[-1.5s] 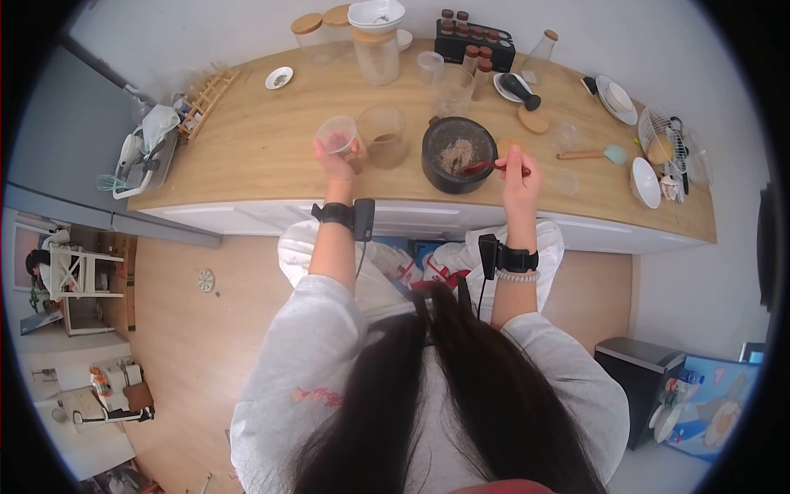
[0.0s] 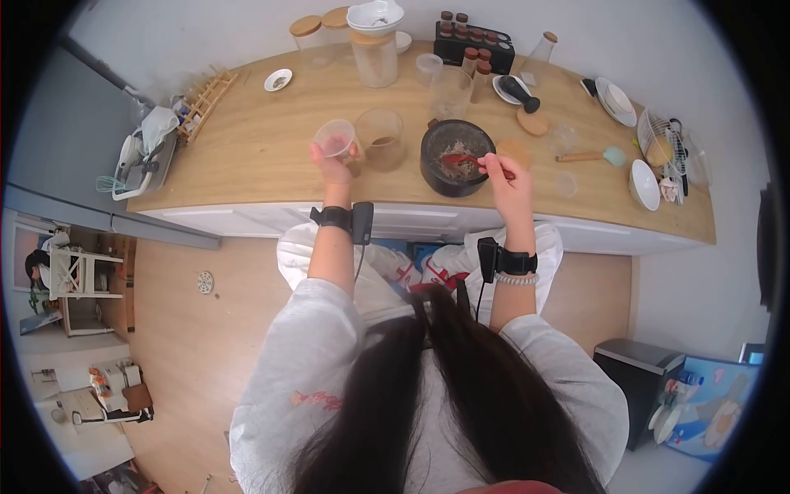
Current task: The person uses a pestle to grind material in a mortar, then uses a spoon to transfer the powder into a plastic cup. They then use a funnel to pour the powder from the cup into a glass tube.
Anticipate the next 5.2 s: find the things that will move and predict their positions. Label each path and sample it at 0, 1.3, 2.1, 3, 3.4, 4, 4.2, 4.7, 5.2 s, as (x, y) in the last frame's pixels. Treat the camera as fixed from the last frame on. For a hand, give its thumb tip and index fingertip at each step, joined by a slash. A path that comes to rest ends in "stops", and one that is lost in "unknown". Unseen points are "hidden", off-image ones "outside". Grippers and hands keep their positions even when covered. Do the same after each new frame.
red silicone spatula: (476, 162) (474, 78) (443, 88) (449, 89) (457, 87) (454, 89) (457, 89) (469, 85) (474, 88)
right hand: (489, 156)/(482, 161) (490, 64)/(484, 78) (432, 69)/(445, 83) (447, 64)/(452, 83) (461, 61)/(464, 77) (452, 66)/(461, 81) (459, 65)/(465, 78) (488, 62)/(487, 74) (504, 71)/(497, 82)

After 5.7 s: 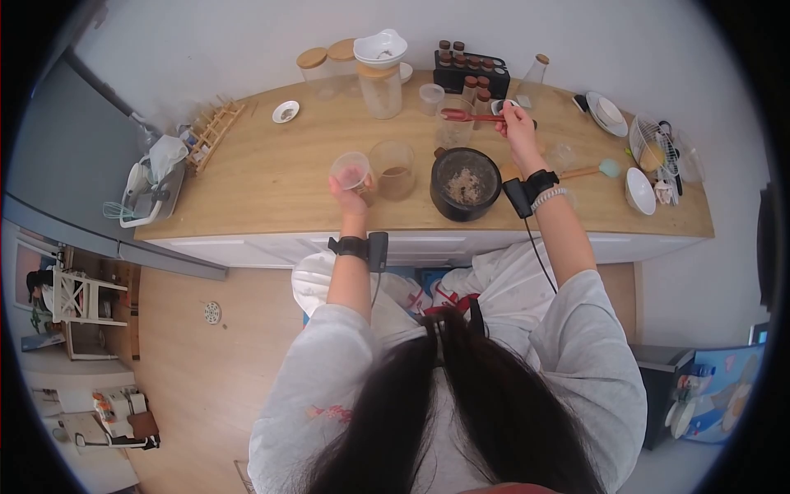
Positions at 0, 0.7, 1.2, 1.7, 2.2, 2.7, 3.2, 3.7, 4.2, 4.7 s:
red silicone spatula: (476, 117) (496, 146) (482, 189) (484, 193) (490, 190) (502, 115) (448, 138) (395, 166) stops
right hand: (507, 102)/(499, 113) (537, 136)/(525, 145) (519, 177)/(508, 188) (520, 182)/(510, 193) (529, 181)/(518, 192) (533, 112)/(522, 121) (475, 131)/(467, 138) (384, 147)/(391, 156) (394, 137)/(402, 150) (388, 149)/(394, 154)

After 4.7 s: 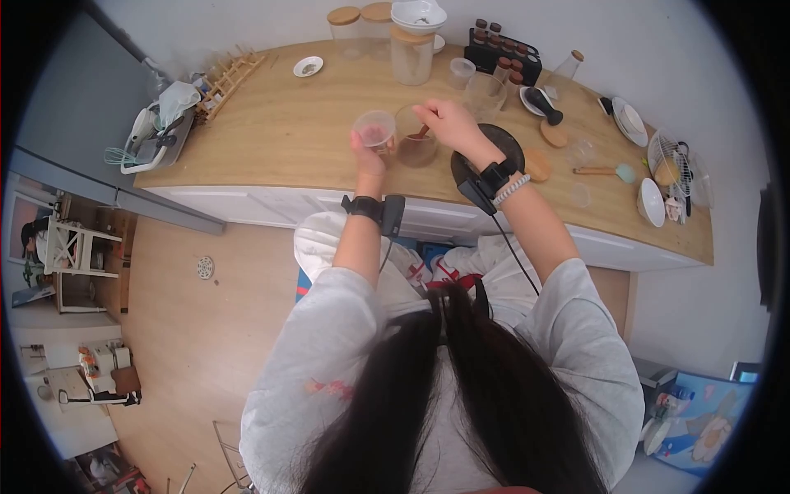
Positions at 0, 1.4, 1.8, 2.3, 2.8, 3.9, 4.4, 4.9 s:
red silicone spatula: (425, 127) (445, 119) (449, 122) (467, 120) (525, 166) (532, 169) (484, 119) (522, 149)
right hand: (418, 111)/(422, 119) (464, 92)/(459, 110) (472, 95)/(465, 112) (509, 102)/(497, 116) (559, 160)/(546, 170) (569, 174)/(555, 179) (511, 128)/(502, 132) (547, 164)/(535, 164)

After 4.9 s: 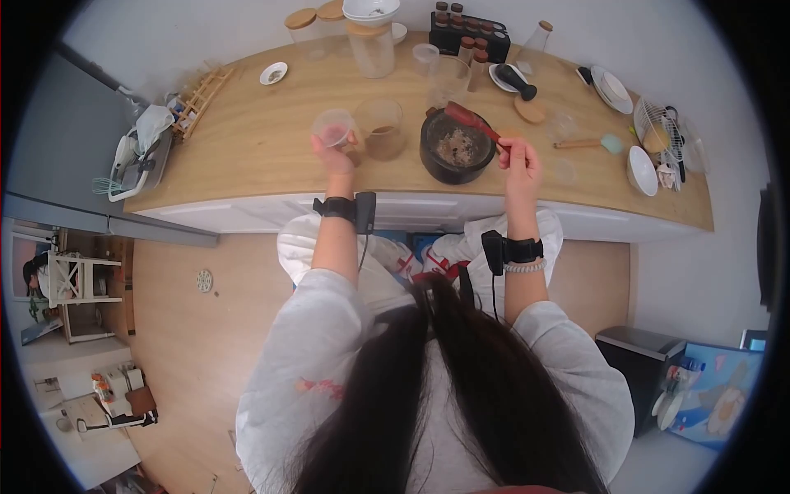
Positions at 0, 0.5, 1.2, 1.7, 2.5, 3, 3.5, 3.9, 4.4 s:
red silicone spatula: (485, 128) (490, 142) (472, 132) (464, 131) (471, 123) (476, 122) (473, 126) (473, 143) (469, 141)
clear plastic funnel: (333, 128) (324, 123) (334, 122) (334, 123) (336, 122) (347, 136) (391, 147) (412, 146) (422, 155)
left hand: (308, 136)/(343, 128) (318, 129)/(333, 120) (311, 126)/(338, 117) (308, 127)/(338, 115) (309, 126)/(343, 116) (314, 135)/(355, 139) (356, 141)/(399, 160) (379, 134)/(417, 161) (392, 139)/(419, 163)
right hand: (515, 141)/(502, 142) (501, 140)/(503, 139) (460, 125)/(473, 134) (456, 114)/(471, 132) (463, 105)/(470, 124) (466, 106)/(470, 123) (467, 117)/(473, 130) (467, 124)/(477, 139) (461, 123)/(477, 137)

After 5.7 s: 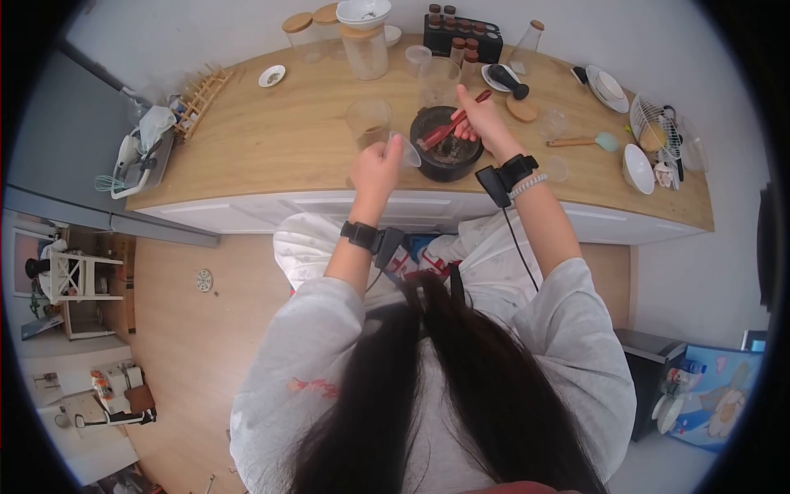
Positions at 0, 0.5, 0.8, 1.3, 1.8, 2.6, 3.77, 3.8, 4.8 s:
red silicone spatula: (454, 122) (456, 121) (472, 116) (428, 125) (470, 118) (448, 135) (436, 138) (434, 139) (427, 166)
clear plastic funnel: (409, 153) (411, 149) (415, 149) (391, 139) (375, 135) (383, 142) (401, 145) (401, 145) (379, 152)
glass tube: (353, 180) (351, 179) (356, 179) (397, 167) (389, 173) (392, 176) hidden hidden hidden
left hand: (399, 138)/(388, 163) (405, 133)/(390, 159) (406, 131)/(393, 159) (356, 126)/(407, 140) (343, 125)/(385, 145) (356, 134)/(393, 153) (376, 138)/(400, 150) (376, 138)/(401, 149) (348, 153)/(386, 157)
right hand: (461, 87)/(456, 118) (464, 86)/(459, 117) (486, 83)/(473, 112) (441, 114)/(431, 123) (469, 100)/(468, 118) (443, 113)/(454, 130) (450, 138)/(450, 136) (443, 147)/(444, 143) (423, 186)/(423, 176)

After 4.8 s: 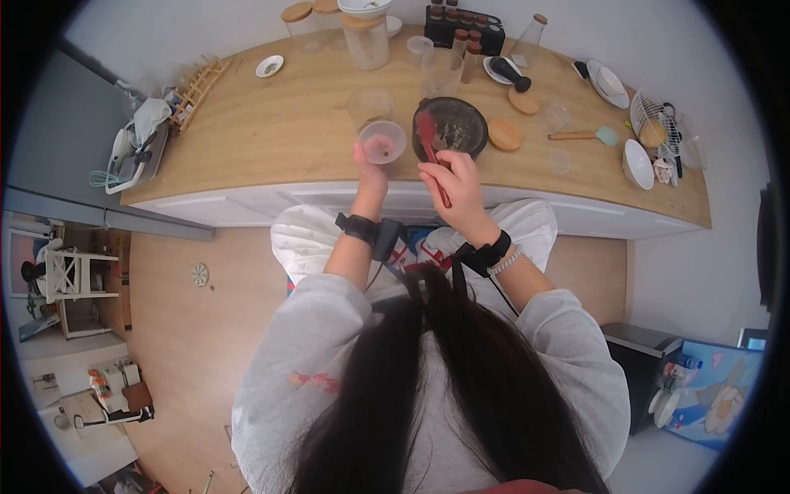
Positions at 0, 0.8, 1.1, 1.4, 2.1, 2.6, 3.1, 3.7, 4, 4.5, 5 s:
red silicone spatula: (432, 157) (430, 159) (449, 153) (427, 160) (439, 160) (459, 135) (466, 129) (467, 125) (468, 123) (463, 117) (482, 55)
clear plastic funnel: (381, 142) (380, 143) (380, 144) (380, 144) (380, 144) (379, 143) (357, 110) (361, 69) (358, 72) (372, 98) (396, 138)
glass tube: hidden hidden hidden hidden hidden hidden (386, 159) (395, 144) (395, 147) (393, 156) hidden
left hand: (350, 142)/(388, 147) (347, 144)/(388, 145) (348, 144)/(389, 146) (345, 144)/(386, 146) (347, 145)/(387, 146) (346, 144)/(387, 146) (331, 95)/(368, 119) (353, 53)/(365, 90) (355, 54)/(363, 94) (354, 72)/(378, 118) (364, 124)/(403, 151)
right hand: (427, 177)/(428, 166) (426, 180)/(425, 173) (441, 171)/(442, 163) (424, 177)/(424, 169) (437, 178)/(437, 172) (458, 125)/(459, 131) (467, 109)/(464, 122) (466, 104)/(465, 119) (465, 107)/(463, 117) (461, 109)/(460, 116) (482, 40)/(489, 53)

